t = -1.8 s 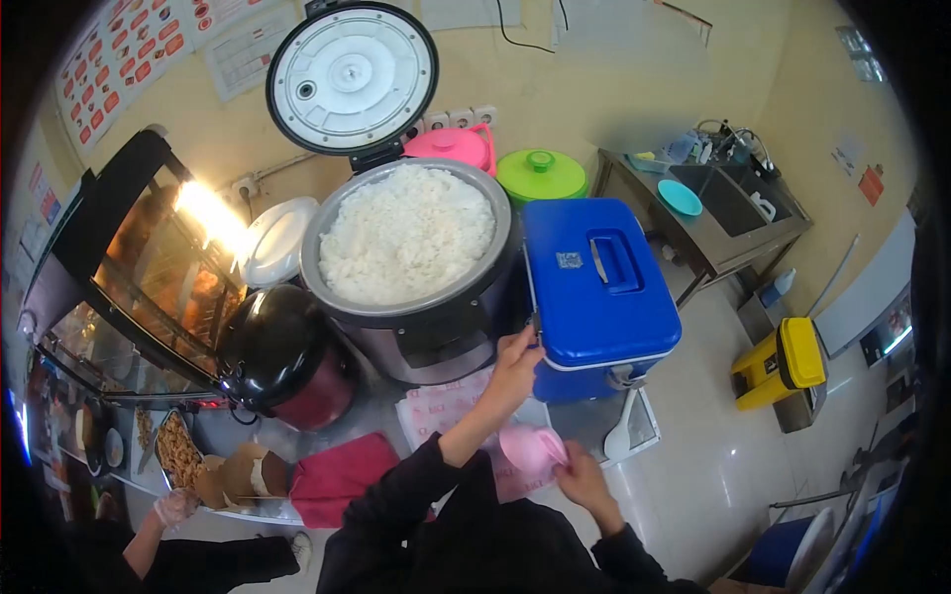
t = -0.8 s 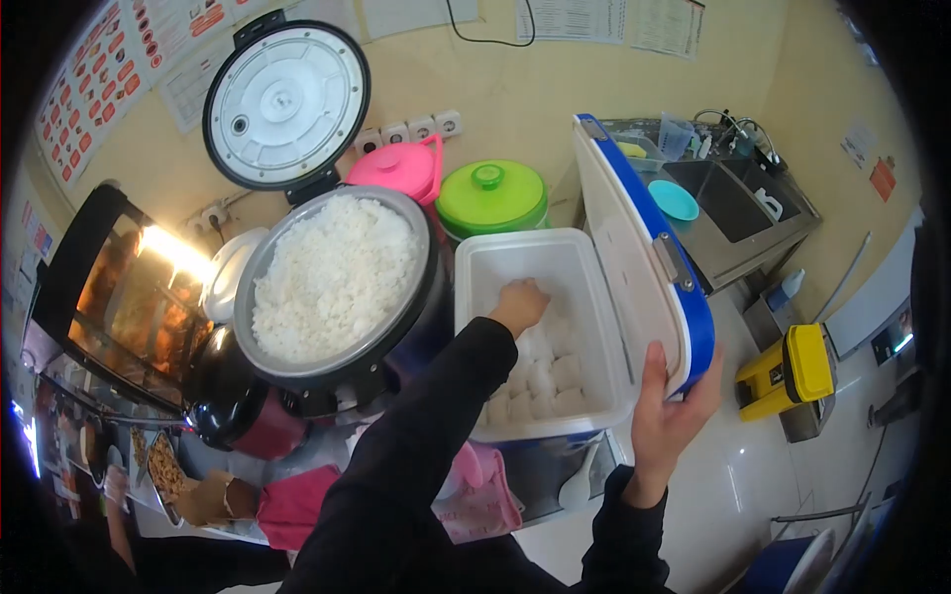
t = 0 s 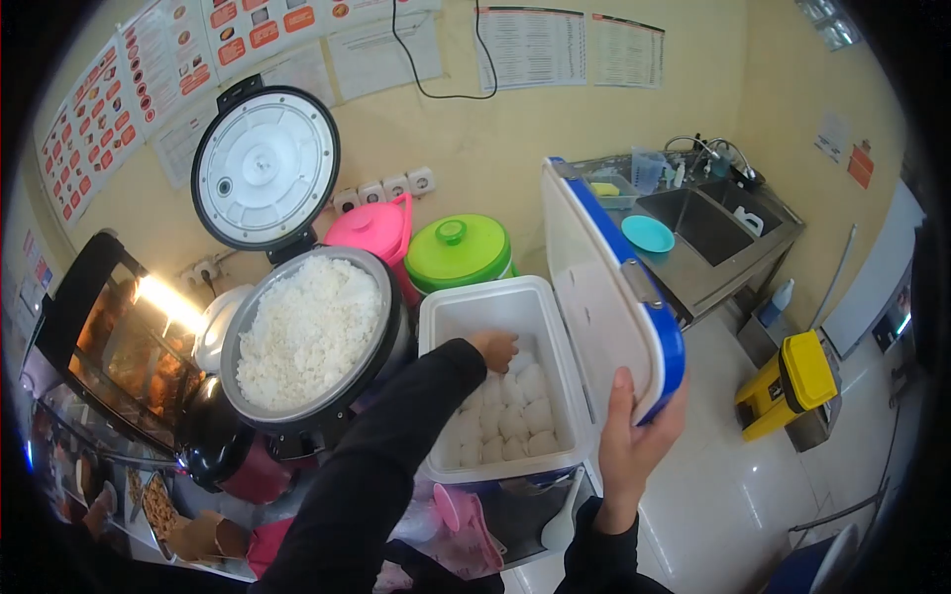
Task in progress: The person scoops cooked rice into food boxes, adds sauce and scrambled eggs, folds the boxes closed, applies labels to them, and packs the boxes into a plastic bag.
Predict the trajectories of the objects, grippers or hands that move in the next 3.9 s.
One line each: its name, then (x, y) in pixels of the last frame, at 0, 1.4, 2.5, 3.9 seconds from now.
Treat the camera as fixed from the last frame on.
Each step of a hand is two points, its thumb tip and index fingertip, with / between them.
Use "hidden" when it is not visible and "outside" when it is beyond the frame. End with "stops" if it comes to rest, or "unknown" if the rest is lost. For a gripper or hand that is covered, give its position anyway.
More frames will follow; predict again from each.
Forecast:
blue cooler lid: (612, 290) (197, 489) (197, 489) hidden
white wrapped rice portion: hidden (198, 588) (240, 551) hidden
left hand: (495, 365)/(490, 363) outside/(191, 578) (221, 552)/(195, 560) unknown
right hand: (625, 375)/(658, 346) outside/(197, 575) (232, 552)/(212, 504) unknown

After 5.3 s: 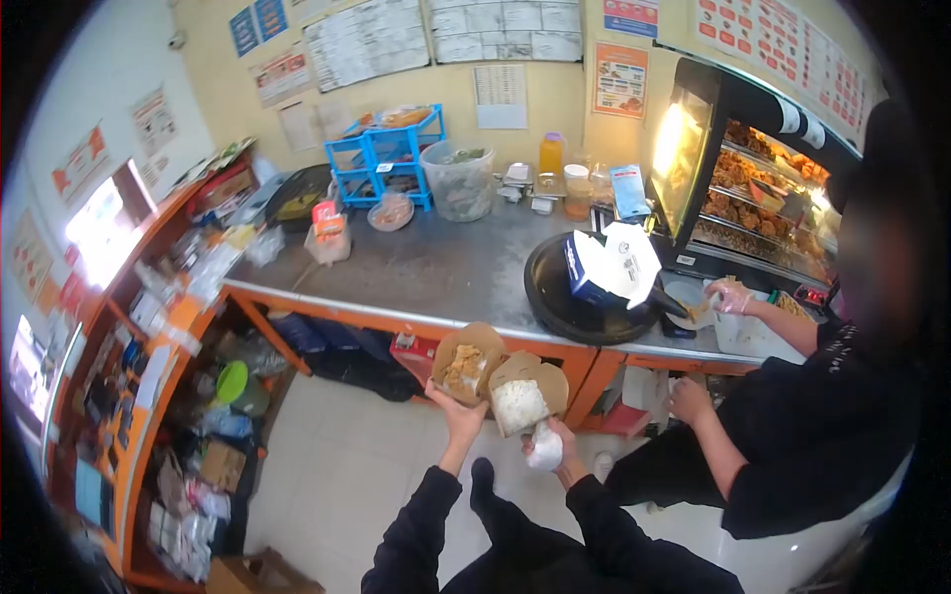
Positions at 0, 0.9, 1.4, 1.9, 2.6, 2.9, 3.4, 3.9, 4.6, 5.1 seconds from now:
white wrapped rice portion: (544, 447) (496, 326) (579, 275) (540, 187) (502, 217) (489, 228) (489, 228) (489, 228) hidden hidden
brown paper food box: (467, 367) (494, 257) stops
brown paper food box: (525, 398) (505, 290) stops
white and navy takeaway box: (609, 269) (609, 269) (608, 266) (553, 198) (503, 222) stops
white order receipt: hidden hidden hidden hidden (709, 71) (709, 71) (740, 86) (752, 93) (516, 62) (389, 262)
left hand: (487, 397)/(436, 373) (470, 284)/(469, 256) (585, 229)/(586, 223) (514, 193)/(523, 169) (472, 235)/(473, 221) (472, 239)/(472, 225) (474, 240)/(472, 230) (436, 233)/(437, 232) (413, 230)/(419, 229) (317, 254)/(311, 258)
right hand: (552, 419)/(533, 415) (508, 307)/(533, 310) (591, 268)/(588, 266) (530, 193)/(552, 177) (504, 163)/(507, 165) (736, 123)/(747, 120) (757, 122)/(774, 119) (768, 125)/(781, 123) (551, 63)/(561, 52) (379, 287)/(379, 273)

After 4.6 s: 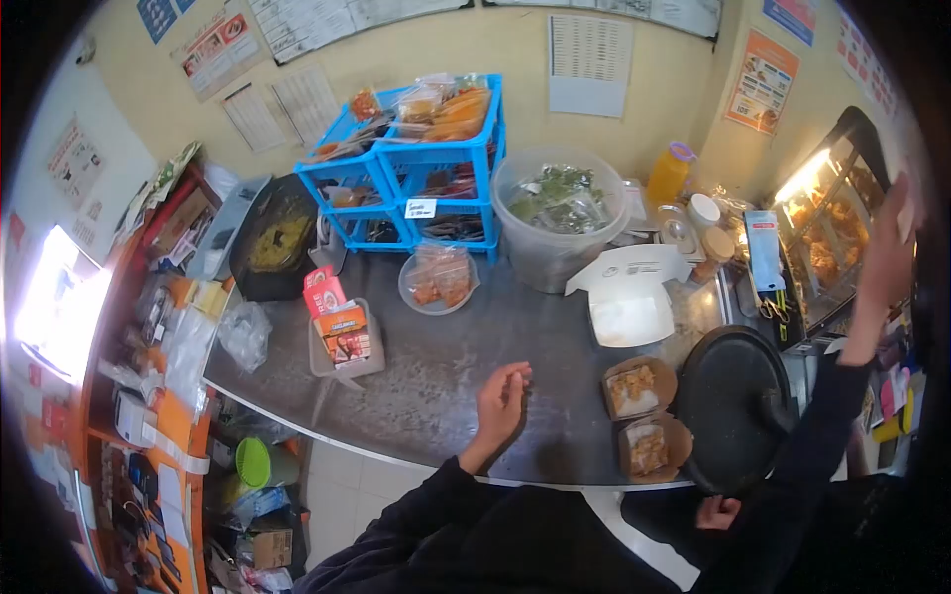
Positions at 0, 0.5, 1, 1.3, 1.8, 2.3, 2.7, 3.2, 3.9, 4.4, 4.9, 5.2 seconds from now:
white order receipt: (906, 208) (460, 395) (390, 364) (372, 349) (366, 348) (370, 355) (370, 355) (370, 355) hidden hidden hidden hidden
plastic tub of flyers: (345, 337) (345, 337) (341, 285) (345, 293) (351, 289) (351, 289) (351, 289) (351, 289) hidden hidden hidden hidden
round green lid: (253, 462) (253, 462) (253, 462) (253, 462) (253, 462) (253, 462) (253, 462) (253, 462) (253, 462) (239, 499) (253, 512) (252, 511)
left hand: (518, 373)/(526, 365) (328, 380)/(318, 378) (318, 310)/(326, 305) (318, 313)/(327, 308) (312, 314)/(320, 310) (379, 484)/(382, 481) (343, 556)/(345, 555) (275, 505)/(276, 505) (263, 471)/(258, 466) (220, 492)/(218, 492) (235, 517)/(234, 519) (236, 516)/(233, 518)

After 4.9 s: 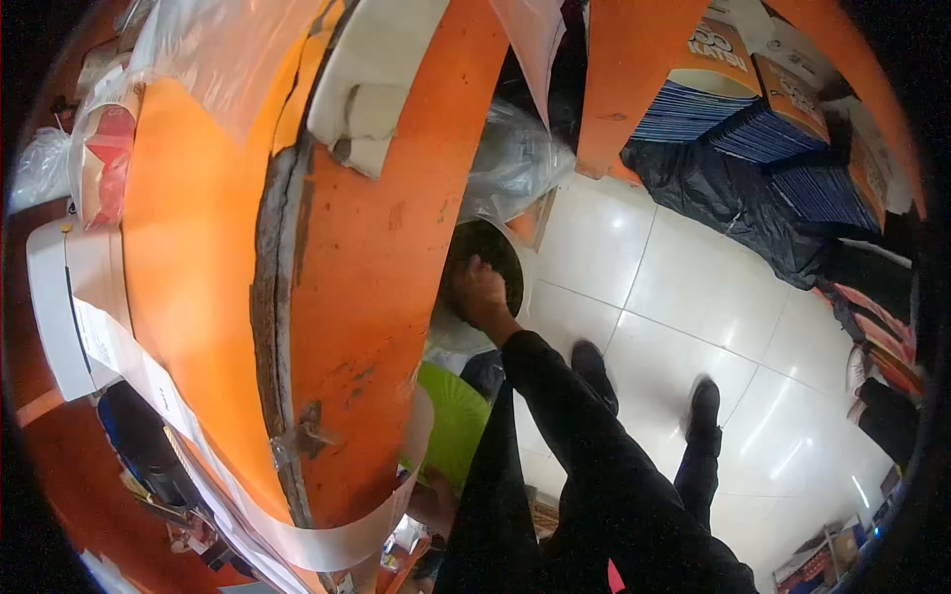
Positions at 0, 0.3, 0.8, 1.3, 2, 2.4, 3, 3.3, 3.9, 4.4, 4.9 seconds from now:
round green lid: (450, 423) (455, 428) (459, 432) (462, 436) (449, 411) (412, 379) (409, 295) (403, 284) (402, 275) (434, 355) (472, 400)
sauce spoon: hidden hidden hidden (499, 311) (519, 319) (514, 318) (503, 320) (495, 325) (568, 330) hidden hidden
left hand: (422, 468)/(408, 463) (433, 470)/(414, 467) (425, 472)/(410, 464) (420, 472)/(403, 465) (422, 425)/(412, 416) (413, 305)/(402, 290) (472, 289)/(429, 263) (446, 278)/(441, 274) (424, 309)/(407, 282) (493, 406)/(476, 381) (792, 393)/(810, 343)
right hand: (463, 285)/(468, 274) (463, 317)/(467, 306) (486, 321)/(481, 318) (499, 325)/(491, 315) (526, 324)/(514, 311) (516, 325)/(507, 310) (510, 334)/(499, 313) (510, 343)/(491, 321) (600, 357)/(583, 341) unknown

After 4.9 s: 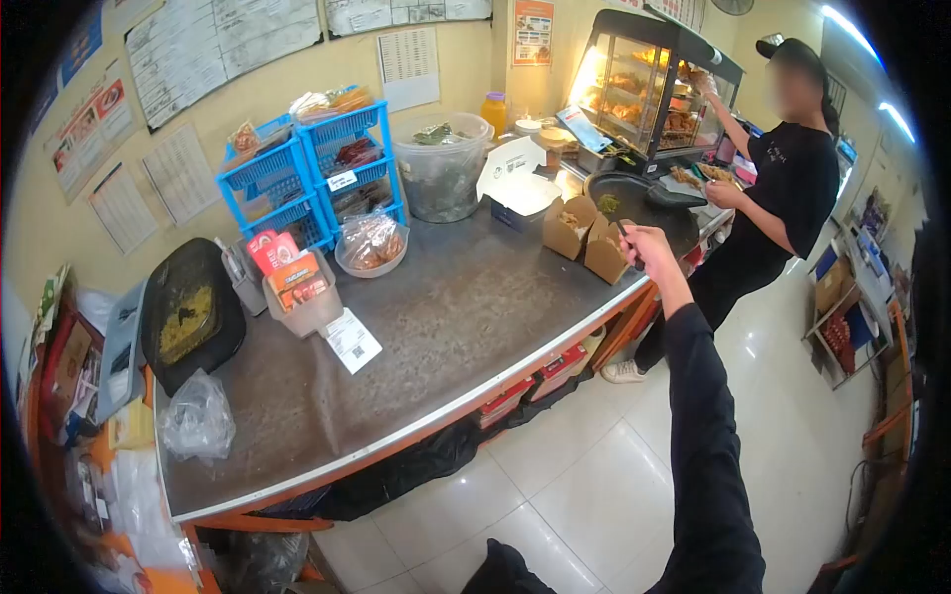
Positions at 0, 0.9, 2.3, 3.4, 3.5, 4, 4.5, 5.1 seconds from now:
sauce spoon: (617, 220) (488, 390) outside (410, 499) (504, 403) (638, 234) (636, 234) outside
left hand: (365, 570)/(335, 557) outside outside outside outside (363, 581)/(348, 570) outside outside
right hand: (625, 235)/(620, 232) (531, 423)/(516, 407) outside (465, 530)/(440, 510) (561, 437)/(538, 414) (652, 251)/(648, 241) (645, 253)/(643, 252) outside

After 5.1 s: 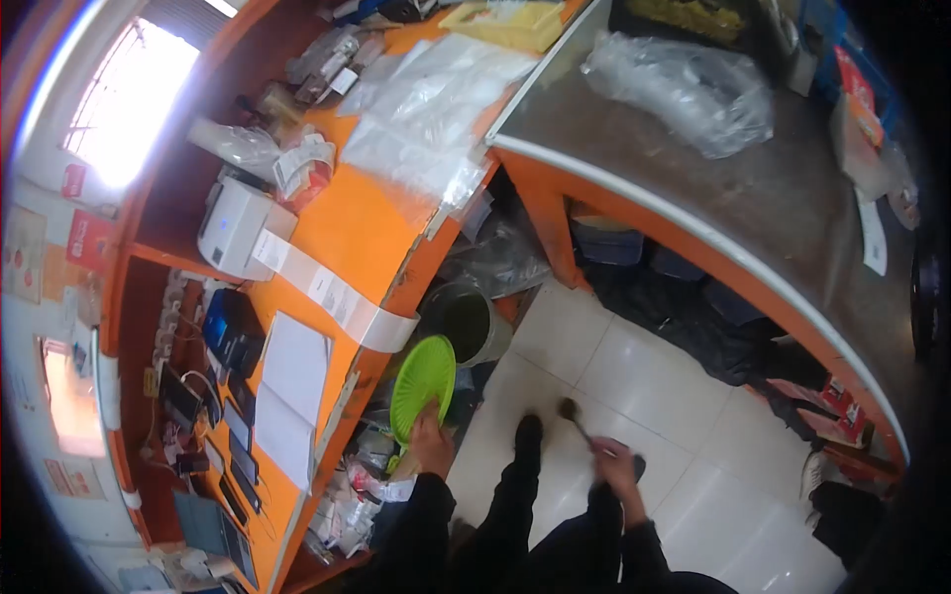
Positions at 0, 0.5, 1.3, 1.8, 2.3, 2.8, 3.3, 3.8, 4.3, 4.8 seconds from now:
brown paper food box: hidden hidden hidden hidden hidden (875, 304) (738, 93) stops
brown paper food box: hidden hidden hidden hidden hidden (892, 333) (800, 128) stops
round green lid: (423, 389) (470, 323) (456, 323) (447, 322) (447, 322) (447, 322) (447, 322) hidden hidden hidden
black mesh food cover: (698, 22) (698, 22) (698, 22) (698, 22) (698, 22) (698, 22) (698, 22) outside outside hidden
left hand: (440, 427)/(435, 401) (470, 350)/(472, 325) (821, 440)/(813, 436) unknown
right hand: (596, 451)/(592, 439) (518, 376)/(529, 359) unknown

